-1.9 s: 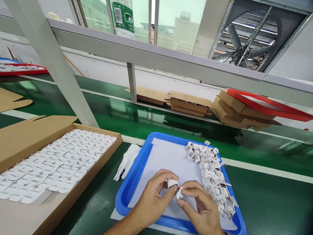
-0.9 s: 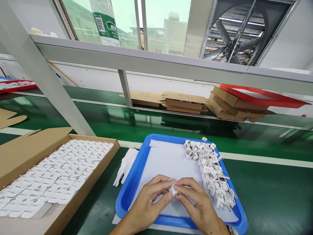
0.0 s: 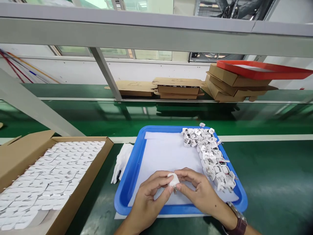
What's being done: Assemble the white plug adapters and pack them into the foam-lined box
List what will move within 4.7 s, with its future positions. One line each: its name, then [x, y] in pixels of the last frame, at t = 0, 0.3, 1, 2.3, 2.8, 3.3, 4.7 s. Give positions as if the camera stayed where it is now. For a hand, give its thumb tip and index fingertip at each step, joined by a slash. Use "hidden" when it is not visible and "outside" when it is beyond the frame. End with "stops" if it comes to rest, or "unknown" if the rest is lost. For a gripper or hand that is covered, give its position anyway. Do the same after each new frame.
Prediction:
white plug adapter: [174, 181] [173, 182] [174, 185] [25, 229] hidden hidden hidden
left hand: [171, 187]/[176, 180] [171, 188]/[174, 182] [178, 193]/[178, 175] [24, 234]/[33, 217] [24, 224]/[27, 214] [164, 155]/[165, 146] [172, 169]/[174, 159]
right hand: [175, 185]/[171, 175] [176, 186]/[170, 176] [177, 179]/[174, 171] [176, 191]/[173, 177] [173, 192]/[170, 189] [171, 202]/[165, 190] [190, 173]/[184, 157]

